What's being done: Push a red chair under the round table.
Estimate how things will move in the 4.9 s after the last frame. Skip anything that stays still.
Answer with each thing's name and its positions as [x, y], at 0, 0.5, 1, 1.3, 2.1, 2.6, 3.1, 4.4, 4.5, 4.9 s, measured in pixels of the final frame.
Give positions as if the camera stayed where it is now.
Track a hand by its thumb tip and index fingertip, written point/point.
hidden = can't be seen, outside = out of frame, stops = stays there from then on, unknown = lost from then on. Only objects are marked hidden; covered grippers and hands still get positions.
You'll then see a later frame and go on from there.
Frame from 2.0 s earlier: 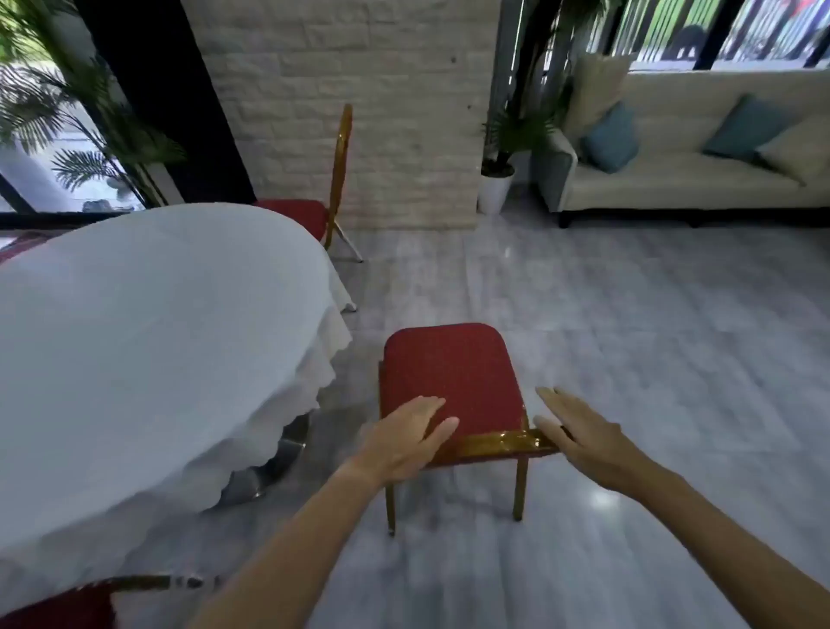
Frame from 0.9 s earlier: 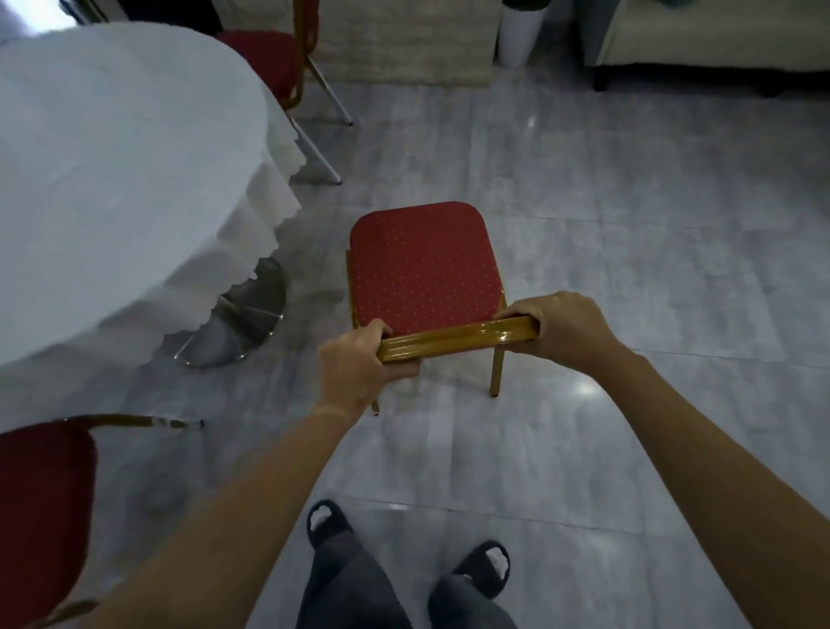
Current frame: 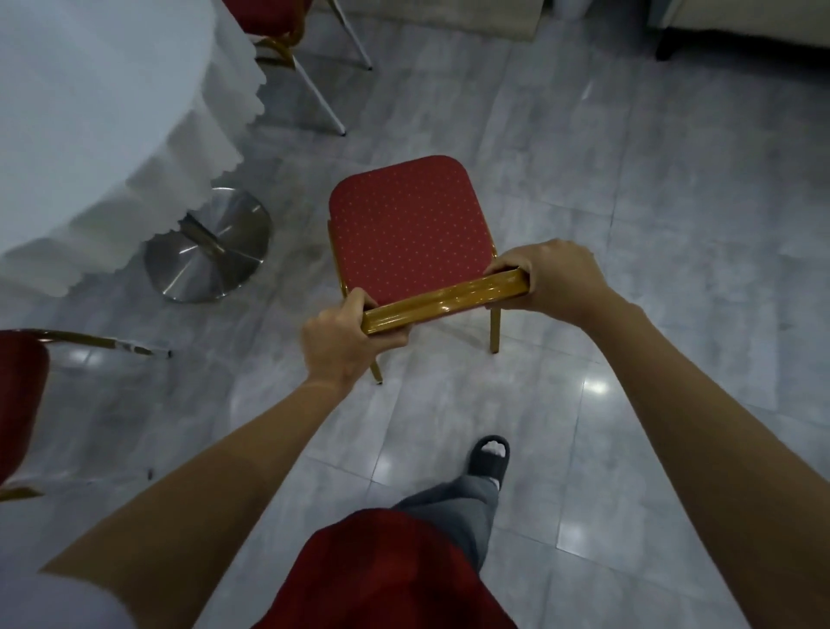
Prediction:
red chair with gold legs: [415, 257] [471, 216] [531, 208] [544, 233] [521, 250] [429, 238] [309, 209] [277, 211] [274, 206] [281, 94]
left hand: [411, 323]/[369, 312] [513, 255]/[460, 259] [645, 226]/[593, 244] [730, 236]/[668, 264] [728, 243]/[682, 261] [579, 202]/[535, 228] [361, 155]/[331, 184] [269, 119]/[232, 124] [279, 87]/[237, 88] outside
right hand: [482, 303]/[485, 279] [575, 229]/[570, 211] [702, 187]/[680, 172] [746, 189]/[718, 172] [757, 169]/[729, 153] [594, 141]/[581, 124] [391, 102]/[384, 87] [300, 79]/[275, 45] [317, 65]/[283, 25] outside

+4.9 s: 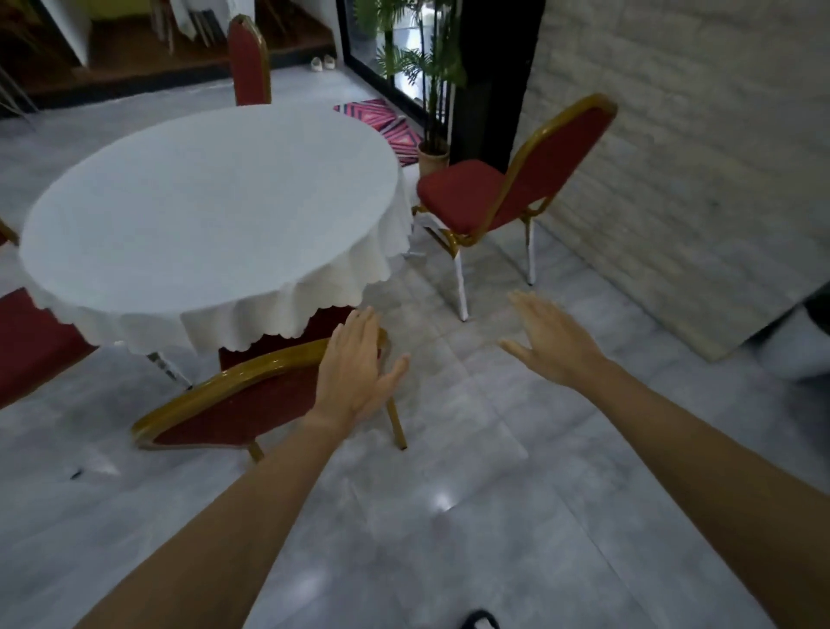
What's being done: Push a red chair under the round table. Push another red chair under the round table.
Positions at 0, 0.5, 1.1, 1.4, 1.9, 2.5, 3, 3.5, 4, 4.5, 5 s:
left hand: [406, 351]/[376, 319] [530, 307]/[501, 272] [547, 170]/[516, 164] [577, 133]/[553, 111] [582, 108]/[550, 93] [575, 120]/[557, 123] [579, 116]/[553, 129] [598, 115]/[574, 129] [610, 87]/[590, 106] [616, 75]/[601, 76] [618, 76]/[596, 78]
right hand: [499, 335]/[515, 290] [622, 300]/[640, 272] [610, 171]/[626, 147] [636, 132]/[650, 110] [619, 98]/[617, 72] [595, 116]/[586, 108] [596, 120]/[584, 116] [609, 110]/[594, 109] [605, 91]/[594, 93] [590, 69]/[582, 72] [589, 56]/[591, 51]

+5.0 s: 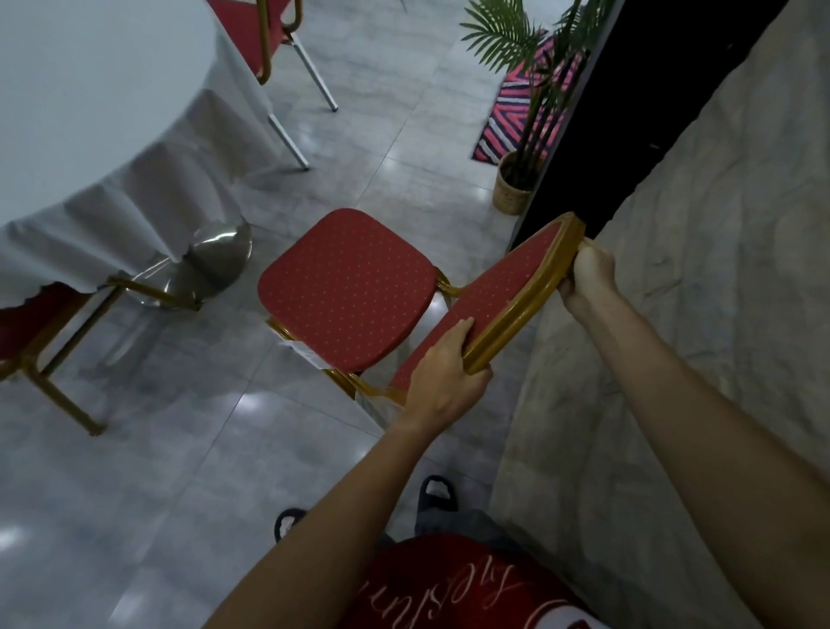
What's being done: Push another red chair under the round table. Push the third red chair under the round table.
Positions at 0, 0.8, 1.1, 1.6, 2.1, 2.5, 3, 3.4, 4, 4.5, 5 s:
red chair with white legs: [396, 311] [360, 297] [326, 279] [288, 256] [291, 253] [286, 247] [275, 244] stops
left hand: [491, 360]/[471, 314] [423, 306]/[399, 281] [343, 261]/[325, 244] [238, 218]/[225, 197] [237, 209]/[225, 186] [268, 120]/[257, 93] [389, 60]/[372, 47] [406, 41]/[385, 38] outside outside outside
right hand: [569, 249]/[557, 247] [490, 185]/[484, 193] [417, 154]/[414, 160] [311, 116]/[321, 130] [301, 98]/[304, 117] [336, 88]/[365, 83] [442, 60]/[462, 45] [450, 37]/[457, 16] outside outside outside

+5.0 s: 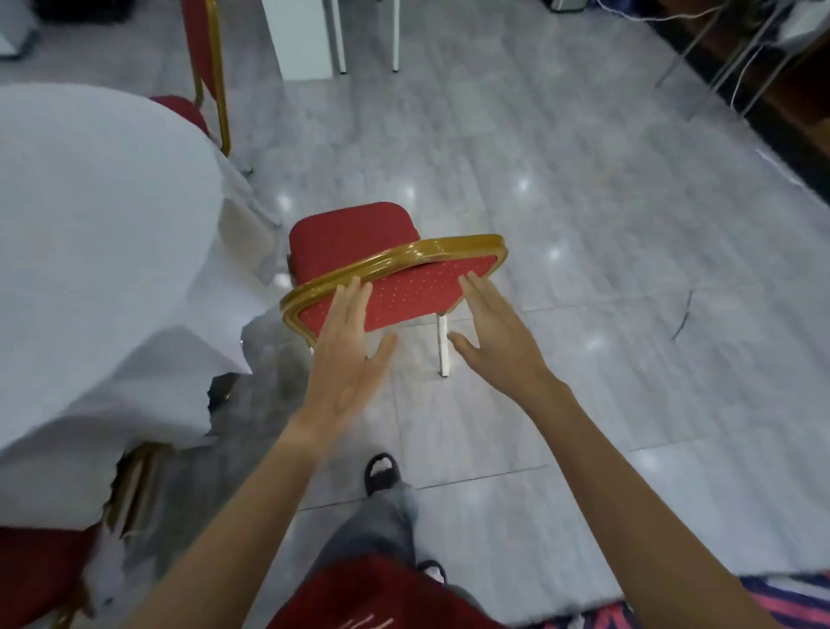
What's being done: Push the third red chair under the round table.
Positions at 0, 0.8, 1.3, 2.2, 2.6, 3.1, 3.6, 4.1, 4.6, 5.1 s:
red chair with white legs: [383, 272] [384, 278] [430, 275] [479, 245] [500, 222] [540, 191] [545, 168] [559, 144] [583, 135] [578, 131]
left hand: [398, 321]/[367, 276] [444, 266]/[411, 277] [542, 266]/[524, 269] [615, 195]/[600, 205] [641, 157]/[630, 165] [668, 117]/[662, 125] [656, 90]/[650, 106] [656, 68]/[650, 89] [669, 79]/[675, 94] [660, 78]/[666, 103]
right hand: [451, 330]/[464, 274] [465, 260]/[463, 252] [563, 242]/[563, 233] [621, 181]/[624, 171] [646, 141]/[636, 139] [670, 101]/[656, 102] [653, 81]/[640, 74] [649, 68]/[630, 66] [651, 54]/[629, 61] [639, 59]/[614, 67]

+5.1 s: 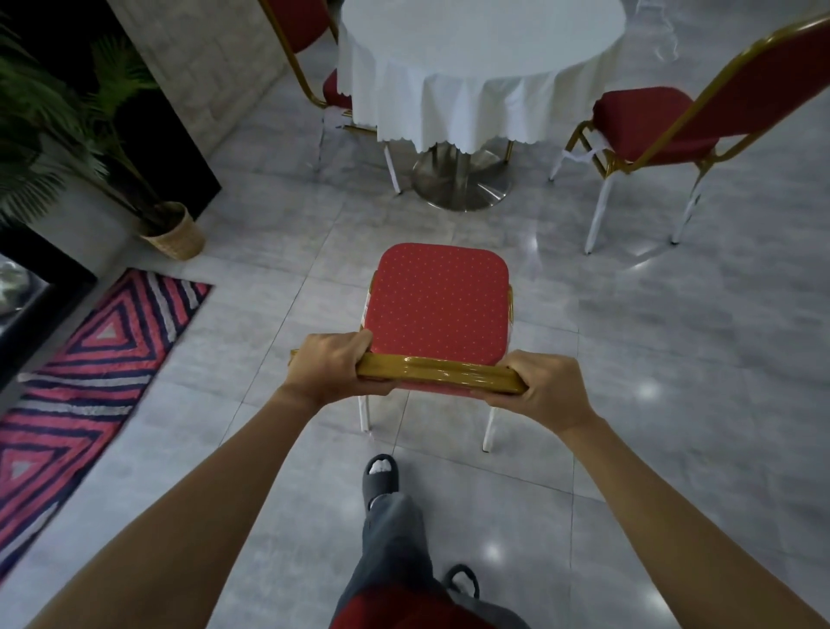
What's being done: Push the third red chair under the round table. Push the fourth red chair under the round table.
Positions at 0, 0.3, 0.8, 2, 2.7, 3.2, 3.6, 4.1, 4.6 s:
red chair with white legs: [437, 331] [438, 304] [442, 256] [452, 197] [453, 196] [452, 194] [446, 186] stops
left hand: [401, 367]/[355, 356] [404, 307]/[361, 293] [411, 187]/[379, 186] [438, 64]/[411, 71] [440, 73]/[420, 68] [490, 62]/[480, 49] [583, 110]/[577, 100] [731, 152]/[732, 141] [827, 67]/[812, 53]
right hand: [477, 382]/[499, 369] [472, 318]/[495, 314] [465, 205]/[493, 206] [478, 80]/[495, 85] [480, 84]/[494, 79] [500, 94]/[526, 81] [593, 135]/[624, 131] [757, 173]/[794, 173] outside

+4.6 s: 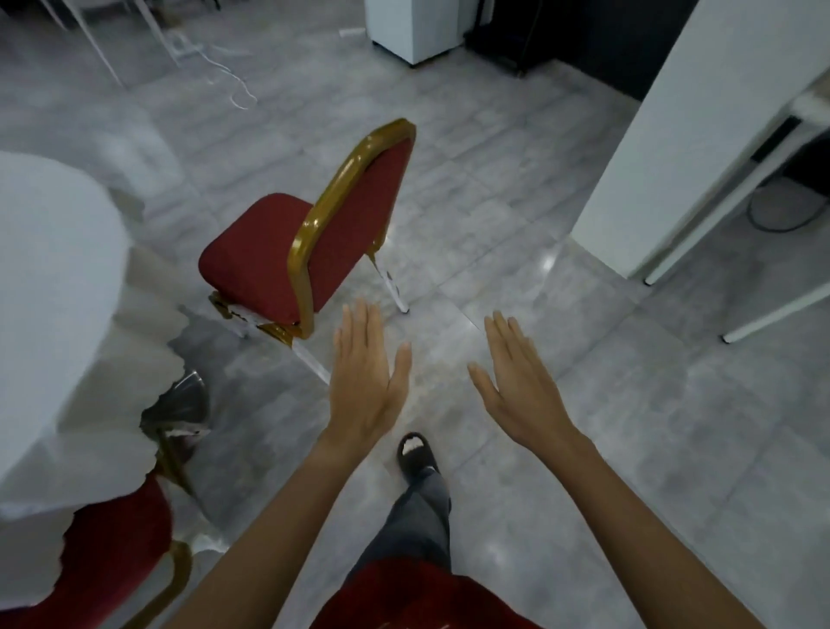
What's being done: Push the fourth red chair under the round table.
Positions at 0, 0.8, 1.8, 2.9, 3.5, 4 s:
red chair with white legs: [309, 246] [309, 249] [306, 253] [349, 215] [349, 206] [360, 197]
left hand: [405, 343]/[370, 302] [361, 201]/[333, 203] [366, 164]/[335, 204] [447, 86]/[436, 124] [440, 59]/[436, 95] [451, 51]/[458, 57]
right hand: [472, 361]/[491, 316] [382, 161]/[372, 149] [394, 138]/[378, 144] [449, 60]/[434, 69] [436, 49]/[423, 52] [434, 22]/[419, 28]

